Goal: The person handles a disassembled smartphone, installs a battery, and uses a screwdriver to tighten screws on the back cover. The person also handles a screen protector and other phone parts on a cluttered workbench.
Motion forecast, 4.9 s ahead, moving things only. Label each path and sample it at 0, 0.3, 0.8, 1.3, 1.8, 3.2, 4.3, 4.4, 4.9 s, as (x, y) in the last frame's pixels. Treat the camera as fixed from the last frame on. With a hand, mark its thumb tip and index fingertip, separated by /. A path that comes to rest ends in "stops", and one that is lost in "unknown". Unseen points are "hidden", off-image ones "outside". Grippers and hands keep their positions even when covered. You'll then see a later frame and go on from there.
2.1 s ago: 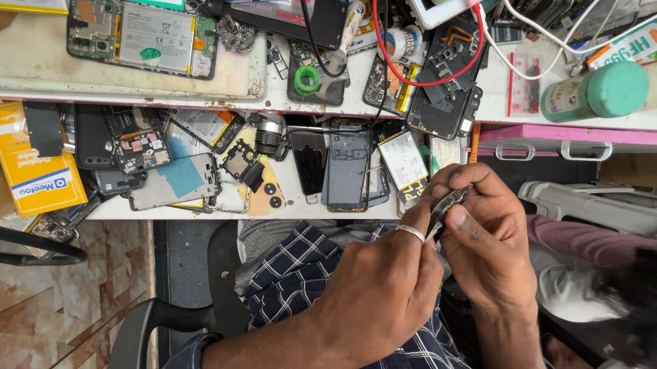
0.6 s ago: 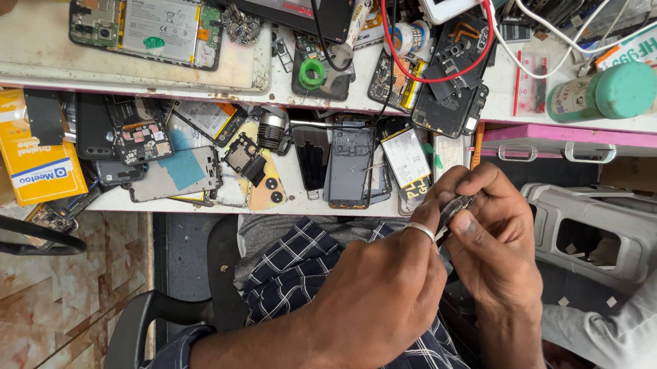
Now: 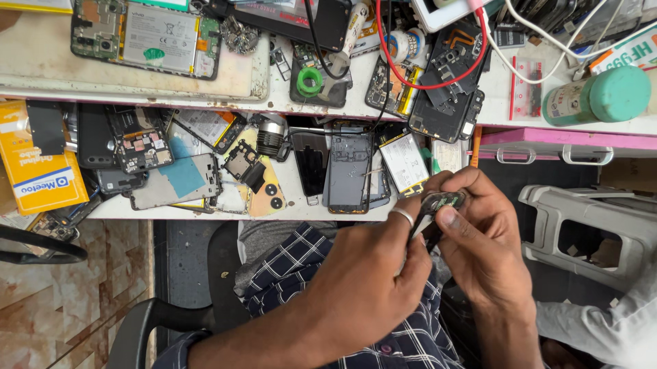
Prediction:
opened smartphone with exposed green circuit board: (431, 220) (422, 234) (426, 227) (431, 226) (425, 218) (414, 220) (358, 199) stops
left hand: (422, 245)/(416, 213) (422, 238)/(414, 207) (423, 242)/(420, 212) (422, 236)/(414, 206) (426, 230)/(412, 197) (418, 226)/(408, 204) (264, 163)/(380, 140) (273, 165)/(380, 139) (274, 166)/(376, 140)
right hand: (442, 210)/(447, 190) (430, 218)/(441, 184) (436, 217)/(446, 187) (444, 211)/(453, 191) (444, 214)/(452, 200) (440, 214)/(440, 196) (385, 254)/(410, 212) (395, 232)/(425, 211) (388, 225)/(395, 216)

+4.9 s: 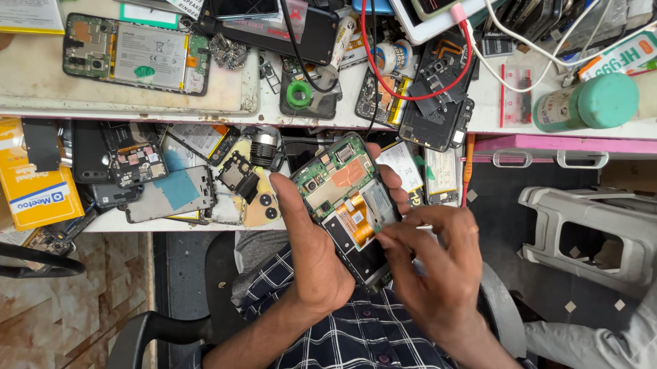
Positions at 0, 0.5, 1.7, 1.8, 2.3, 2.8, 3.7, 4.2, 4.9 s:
opened smartphone with exposed green circuit board: (351, 210) (365, 218) (378, 226) (379, 226) (374, 218) (366, 255) (369, 286) (360, 287) (363, 277)
clear plastic adhesive film: (382, 208) (393, 216) (400, 235) (401, 234) (396, 230) (379, 274) (388, 302) (392, 334) (400, 301)
left hand: (270, 181)/(371, 153) (300, 224)/(388, 175) (317, 187)/(399, 177) (316, 192)/(394, 174) (321, 210)/(404, 173) (324, 187)/(396, 191) (338, 205)/(403, 225) (316, 208)/(387, 218) (324, 200)/(391, 213)
right hand: (385, 237)/(391, 228) (404, 212)/(420, 196) (412, 218)/(416, 222) (408, 220)/(417, 223) (412, 218)/(416, 220) (392, 254)/(387, 234) (397, 302)/(401, 301) (414, 365)/(421, 360) (395, 336)/(413, 274)

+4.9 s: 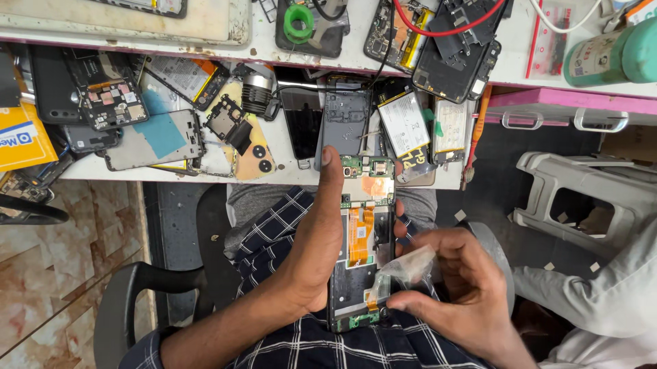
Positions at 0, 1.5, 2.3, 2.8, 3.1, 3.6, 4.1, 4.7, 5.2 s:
opened smartphone with exposed green circuit board: (363, 244) (333, 237) (316, 200) (325, 197) (333, 198) (325, 198) (323, 196) (316, 194) (357, 189)
white battery with yellow edges and green pull tab: (403, 124) (403, 124) (403, 124) (403, 124) (403, 124) (403, 117) (402, 113) (394, 129) (414, 161)
clear plastic adhesive film: (403, 270) (544, 158) (547, 19) stops
small zip bag with red stripe: (548, 43) (548, 43) (570, 10) (567, 18) stops
left hand: (321, 156)/(398, 174) (309, 152)/(363, 159) (295, 121)/(343, 131) (304, 116)/(352, 127) (318, 113)/(357, 125) (304, 112)/(349, 121) (301, 109)/(344, 120) (294, 111)/(336, 120) (377, 140)/(394, 143)
right hand: (395, 304)/(417, 240) (541, 166)/(557, 151) (543, 34)/(557, 37) (556, 62)/(557, 73) (444, 132)/(444, 125) (395, 131)/(442, 98) (390, 129)/(436, 87) (397, 120)/(414, 109) (436, 147)/(429, 132)

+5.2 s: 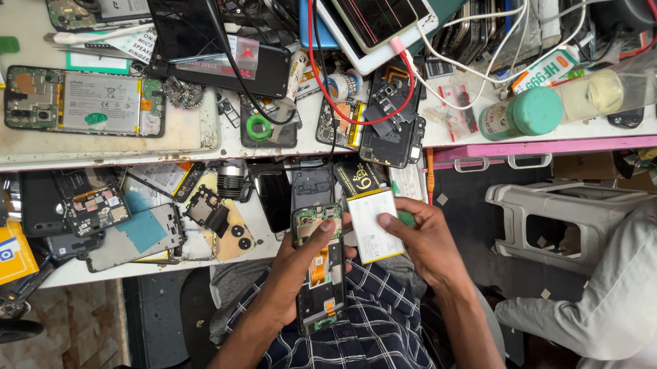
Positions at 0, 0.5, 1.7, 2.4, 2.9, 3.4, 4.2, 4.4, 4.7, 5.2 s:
opened smartphone with exposed green circuit board: (319, 269) (319, 256) (336, 253) (331, 250) (330, 248) (332, 250) (330, 250) (348, 235) stops
white battery with yellow edges and green pull tab: (375, 225) (363, 265) (346, 267) (340, 265) (336, 266) (333, 269) (328, 271) (343, 259) stops
left hand: (328, 225)/(346, 222) (263, 197)/(343, 193) (276, 204)/(354, 195) (268, 198)/(347, 190) (269, 201)/(347, 189) (267, 200)/(351, 192) (254, 195)/(348, 191) (333, 239)/(343, 213) (337, 247)/(346, 225) (337, 242)/(348, 226)
right hand: (382, 219)/(375, 206) (390, 258)/(383, 243) (377, 256)/(373, 242) (372, 254)/(369, 237) (366, 256)/(366, 238) (356, 260)/(362, 240) (348, 282)/(342, 256) (361, 269)/(358, 246) (362, 272)/(360, 256) (363, 272)/(360, 260)

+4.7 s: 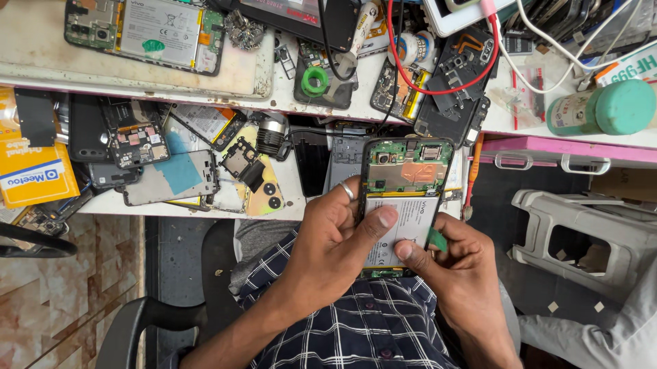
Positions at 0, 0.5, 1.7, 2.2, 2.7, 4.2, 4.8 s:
opened smartphone with exposed green circuit board: (401, 207) (398, 207) (388, 208) (407, 216) (424, 218) (381, 211) (381, 205)
white battery with yellow edges and green pull tab: (398, 231) (396, 229) (388, 230) (396, 239) (411, 236) (381, 235) (384, 226)
left hand: (392, 213)/(401, 192) (391, 208)/(400, 195) (388, 197)/(396, 184) (411, 226)/(405, 217) (417, 238)/(409, 219) (397, 202)/(395, 184) (375, 184)/(386, 174)
right hand: (401, 246)/(401, 229) (401, 246)/(399, 233) (390, 259)/(402, 242) (433, 226)/(436, 197) (441, 229)/(438, 198) (380, 261)/(404, 225) (390, 247)/(406, 207)

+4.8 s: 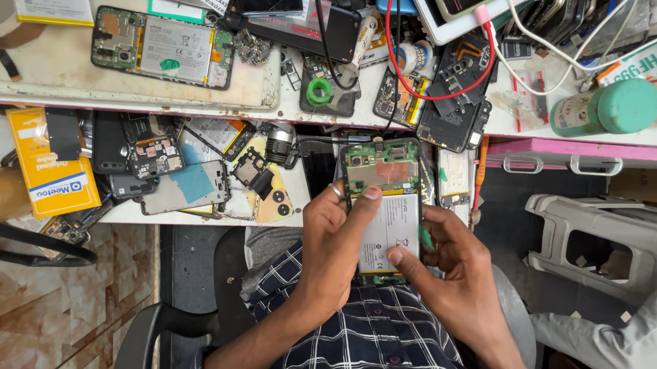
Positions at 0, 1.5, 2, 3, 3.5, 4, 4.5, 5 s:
opened smartphone with exposed green circuit board: (383, 212) (361, 253) (371, 243) (391, 255) (389, 254) (387, 257) (384, 253) (366, 249)
white battery with yellow edges and green pull tab: (387, 233) (387, 281) (393, 269) (398, 282) (390, 280) (388, 283) (386, 280) (364, 271)
left hand: (375, 193)/(386, 182) (344, 180)/(359, 214) (349, 196)/(375, 195) (373, 209)/(405, 212) (368, 197)/(420, 219) (343, 199)/(434, 222) (333, 195)/(437, 225) (315, 197)/(409, 217)
right hand: (394, 254)/(408, 214) (435, 274)/(401, 245) (422, 293)/(387, 231) (406, 262)/(420, 241) (403, 264)/(421, 246) (397, 275)/(422, 259) (398, 279)/(419, 263) (388, 285)/(405, 268)

